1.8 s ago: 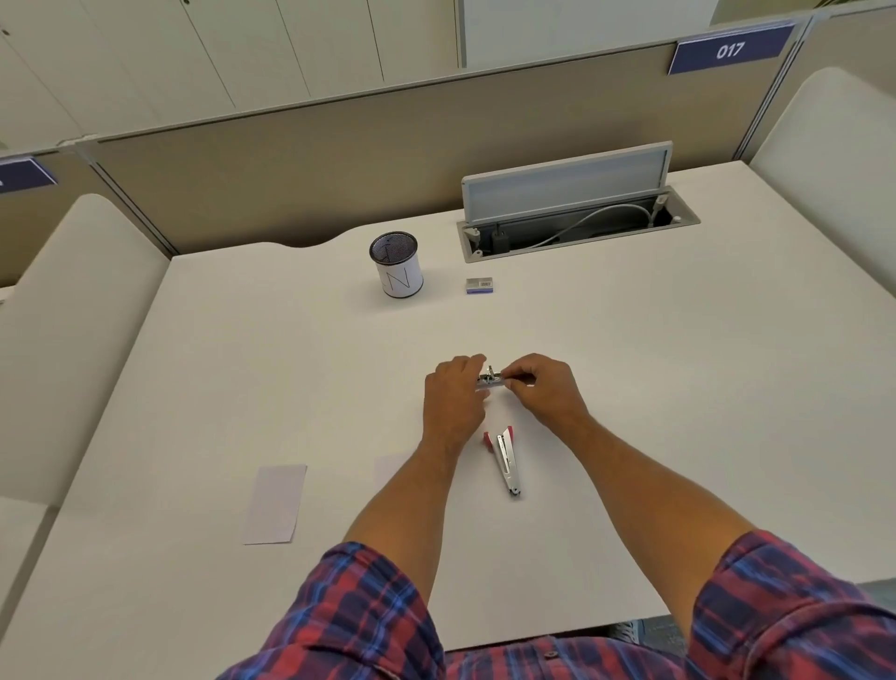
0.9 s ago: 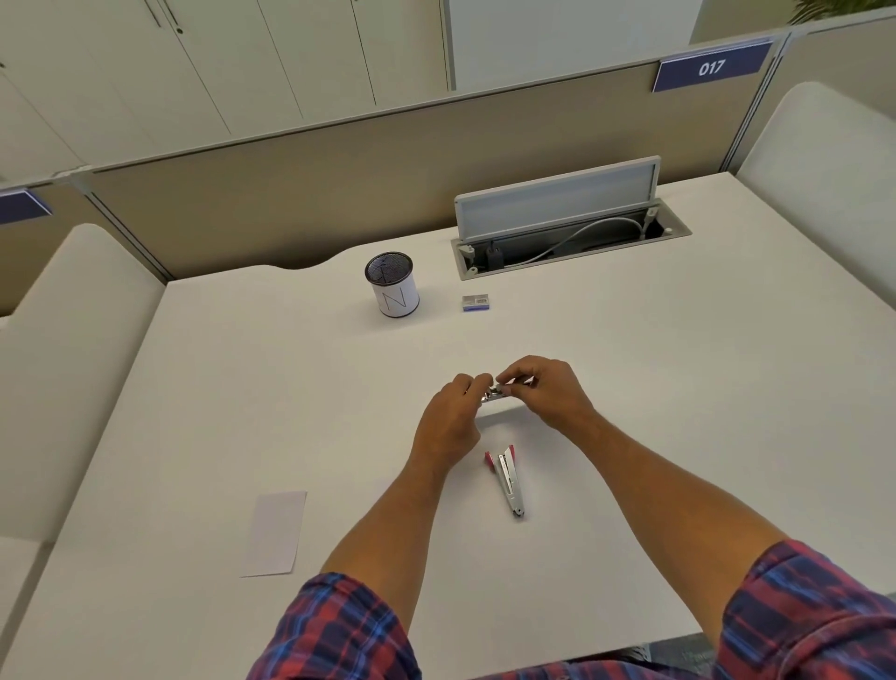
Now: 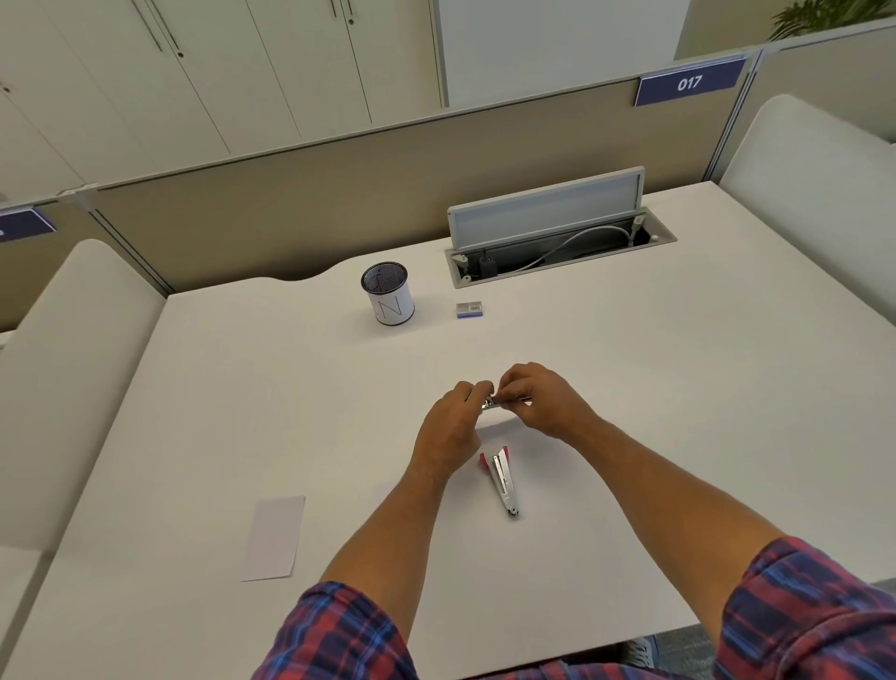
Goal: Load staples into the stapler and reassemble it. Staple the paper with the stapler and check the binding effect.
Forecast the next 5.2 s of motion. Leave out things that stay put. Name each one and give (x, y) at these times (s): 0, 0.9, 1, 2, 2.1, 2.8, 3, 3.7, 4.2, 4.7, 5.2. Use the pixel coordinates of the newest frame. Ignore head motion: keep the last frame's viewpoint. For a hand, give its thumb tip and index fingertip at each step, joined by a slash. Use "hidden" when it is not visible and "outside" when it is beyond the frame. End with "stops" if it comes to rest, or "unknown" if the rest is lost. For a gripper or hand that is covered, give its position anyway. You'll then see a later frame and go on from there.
dark blue and silver stapler: (494, 402) (507, 388) (508, 385) (482, 399) (485, 403) (496, 408) (496, 418) (492, 416) (447, 428) (423, 466) (421, 470)
small white paper slip: (384, 496) (384, 496) (384, 496) (384, 496) (384, 496) (384, 496) (384, 496) (384, 496) (384, 496) (393, 526) (392, 527)
left hand: (465, 426)/(486, 402) (469, 408)/(492, 379) (458, 414)/(493, 381) (503, 412)/(491, 404) (500, 414)/(494, 408) (498, 414)/(505, 412) (486, 415)/(495, 408) (480, 411)/(477, 416) (403, 462)/(412, 453) (395, 487)/(392, 467) (390, 481)/(393, 478)
right hand: (505, 405)/(496, 402) (531, 393)/(533, 385) (530, 391)/(532, 379) (498, 390)/(501, 383) (493, 391)/(499, 379) (477, 395)/(501, 402) (484, 389)/(489, 402) (476, 383)/(476, 403) (419, 456)/(454, 437) (427, 489)/(431, 476) (423, 490)/(428, 480)

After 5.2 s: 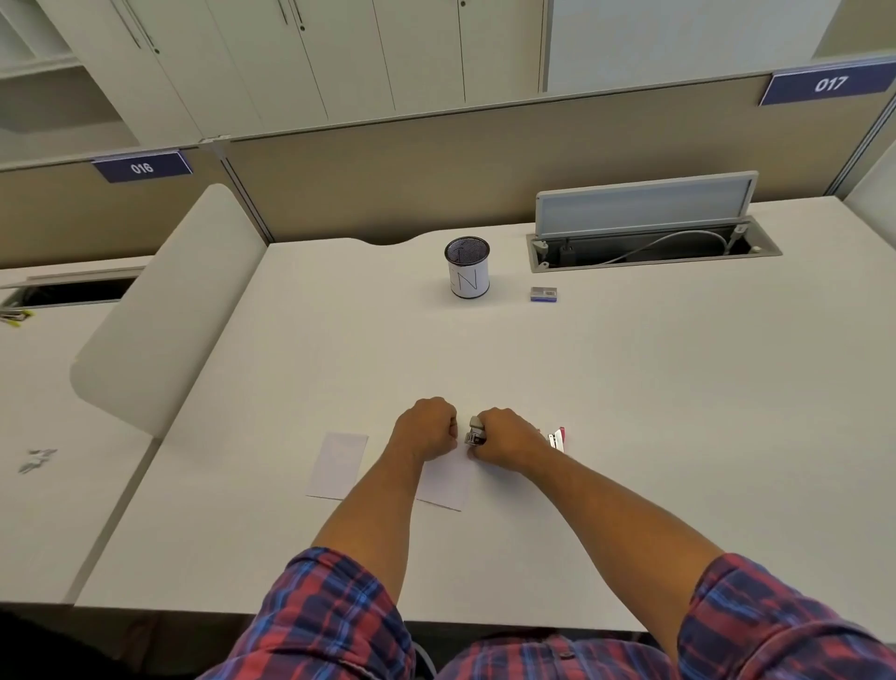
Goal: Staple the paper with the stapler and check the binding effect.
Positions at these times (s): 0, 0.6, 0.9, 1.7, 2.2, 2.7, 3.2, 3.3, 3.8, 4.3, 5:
dark blue and silver stapler: (477, 433) (510, 374) (556, 341) (559, 372) (588, 351) (590, 357) (581, 367) (574, 367) (555, 370) stops
small white paper slip: (445, 477) (472, 418) (512, 381) (526, 377) (528, 359) (540, 351) (536, 345) (530, 341) (528, 321) (529, 322) (546, 331)
left hand: (447, 438)/(449, 436) (479, 396)/(457, 384) (505, 396)/(496, 389) (508, 353)/(526, 375) (522, 376)/(515, 358) (536, 366)/(521, 354) (526, 366)/(518, 368) (520, 361)/(513, 363) (521, 344)/(515, 349) (523, 344)/(515, 348) (545, 351)/(530, 358)
right hand: (476, 452)/(483, 443) (500, 397)/(513, 398) (531, 364)/(535, 347) (553, 389)/(550, 381) (554, 351)/(561, 350) (549, 365)/(558, 373) (555, 334)/(556, 366) (567, 328)/(549, 362) (537, 354)/(537, 352) (534, 357)/(535, 351) (540, 350)/(536, 357)

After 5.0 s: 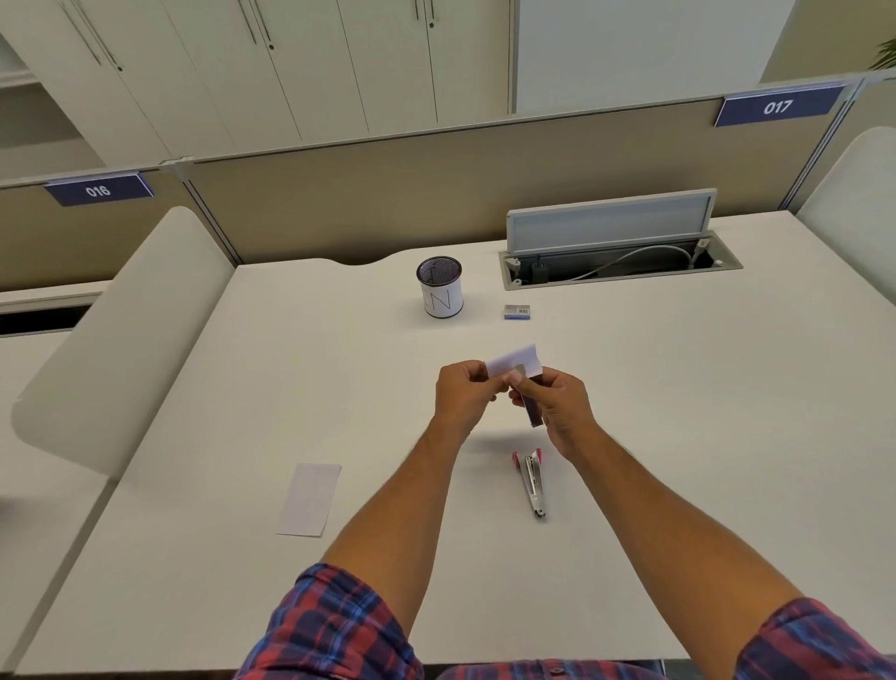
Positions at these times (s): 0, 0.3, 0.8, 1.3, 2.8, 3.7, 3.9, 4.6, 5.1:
dark blue and silver stapler: (529, 397) (528, 395) (534, 394) (531, 389) (538, 387) (525, 387) (509, 395) stops
small white paper slip: (514, 363) (515, 360) (517, 358) (511, 352) (480, 350) (485, 419) (477, 435) (452, 459) (460, 473)
left hand: (518, 374)/(504, 381) (518, 360)/(517, 373) (525, 373)/(519, 369) (501, 357)/(514, 363) (464, 345)/(481, 352) (498, 382)/(503, 403) (493, 399)/(501, 411) (463, 426)/(441, 437) (486, 391)/(492, 422)
right hand: (513, 374)/(510, 379) (516, 372)/(512, 376) (518, 378)/(516, 372) (515, 372)/(508, 372) (545, 357)/(519, 367) (500, 386)/(498, 385) (491, 397)/(489, 403) (490, 408)/(487, 414) (490, 399)/(486, 397)

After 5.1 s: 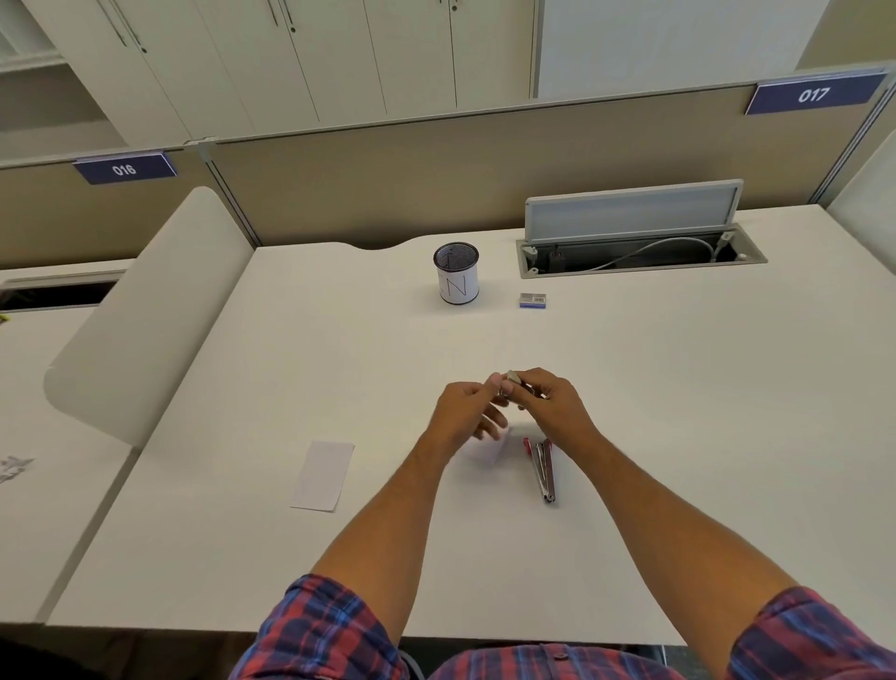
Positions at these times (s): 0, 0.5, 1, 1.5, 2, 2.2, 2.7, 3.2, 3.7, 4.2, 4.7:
dark blue and silver stapler: (521, 386) (533, 376) (519, 375) (531, 351) (507, 374) (501, 378) (527, 387) (528, 388) (529, 393) (538, 381) (542, 392)
left hand: (501, 375)/(505, 406) (510, 374)/(522, 383) (513, 391)/(530, 382) (474, 361)/(493, 361) (492, 362)/(503, 360) (503, 365)/(514, 361) (537, 390)/(547, 369) (536, 391)/(526, 383) (538, 396)/(536, 399) (533, 388)/(524, 367) (521, 393)/(516, 392)
right hand: (504, 383)/(500, 381) (520, 373)/(513, 372) (510, 377)/(506, 378) (589, 338)/(566, 343) (544, 390)/(527, 395) (540, 365)/(530, 380) (544, 362)/(531, 372) (541, 372)/(535, 365) (546, 375)/(538, 369) (555, 367)/(547, 357) (570, 370)/(566, 364)

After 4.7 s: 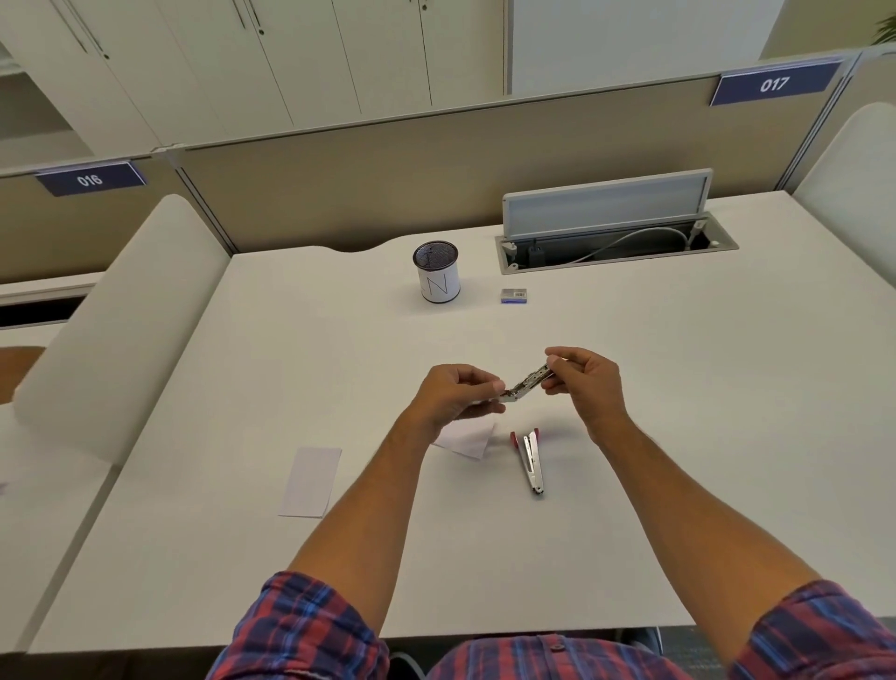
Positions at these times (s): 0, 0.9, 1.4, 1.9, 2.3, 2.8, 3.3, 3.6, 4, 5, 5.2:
dark blue and silver stapler: (525, 386) (510, 370) (513, 381) (524, 389) (520, 382) (510, 381) (512, 370) (515, 369) (494, 401) (535, 365) (542, 357)
small white paper slip: (466, 437) (466, 437) (466, 437) (466, 437) (466, 430) (468, 418) (480, 420) (484, 408) (478, 411) (487, 377) (495, 371)
left hand: (504, 388)/(499, 387) (499, 384)/(489, 350) (516, 399)/(516, 400) (512, 397)/(509, 401) (462, 441)/(442, 409) (463, 427)/(451, 397) (478, 417)/(474, 406) (478, 408)/(474, 401) (449, 379)/(477, 398) (478, 377)/(479, 362) (485, 375)/(479, 380)
right hand: (552, 362)/(547, 357) (530, 366)/(518, 358) (521, 362)/(512, 357) (526, 348)/(516, 370) (496, 380)/(511, 390) (483, 395)/(494, 390) (492, 386)/(498, 382) (499, 388)/(499, 382) (497, 406)/(490, 403) (501, 372)/(515, 370) (508, 368)/(521, 364)

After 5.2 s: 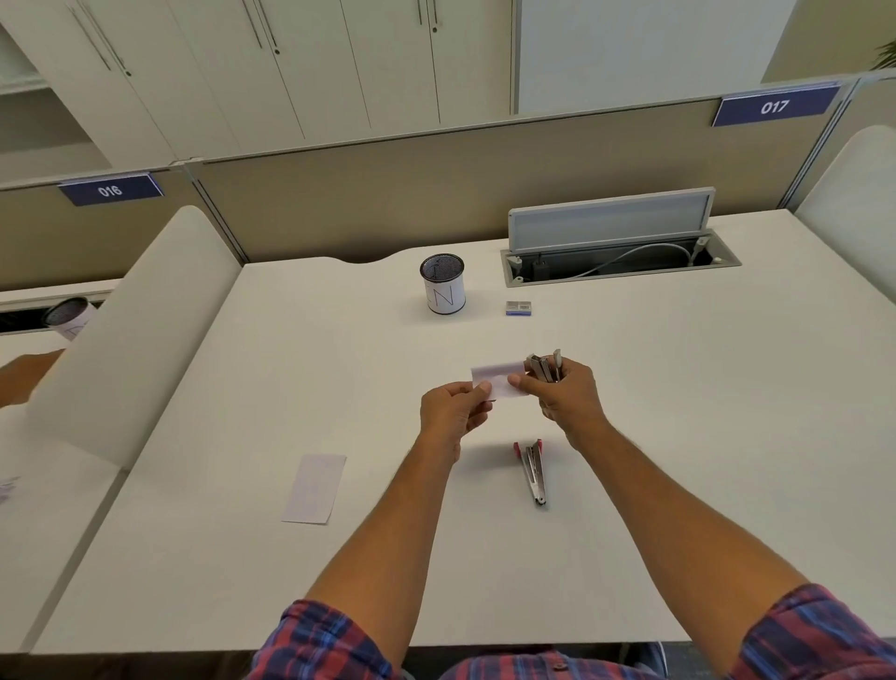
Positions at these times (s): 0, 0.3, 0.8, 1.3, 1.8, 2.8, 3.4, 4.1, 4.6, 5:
dark blue and silver stapler: (546, 369) (543, 369) (547, 369) (551, 368) (558, 365) (530, 388) (504, 391) (512, 390) (511, 379) (541, 370)
small white paper slip: (500, 380) (502, 383) (493, 378) (491, 369) (492, 360) (470, 341) (466, 337) (483, 336) (478, 331) (469, 328)
left hand: (489, 386)/(483, 390) (491, 390)/(485, 392) (486, 385)/(478, 388) (486, 378)/(485, 389) (467, 368)/(480, 378) (472, 370)/(473, 373) (476, 365)/(474, 372) (503, 363)/(502, 374) (475, 357)/(494, 369) (489, 406)/(488, 402)
right hand: (512, 379)/(525, 375) (511, 376)/(524, 380) (523, 365)/(523, 374) (516, 375)/(528, 380) (519, 370)/(531, 377) (512, 361)/(506, 381) (502, 369)/(486, 383) (503, 362)/(495, 387) (508, 358)/(494, 377) (509, 360)/(505, 365)

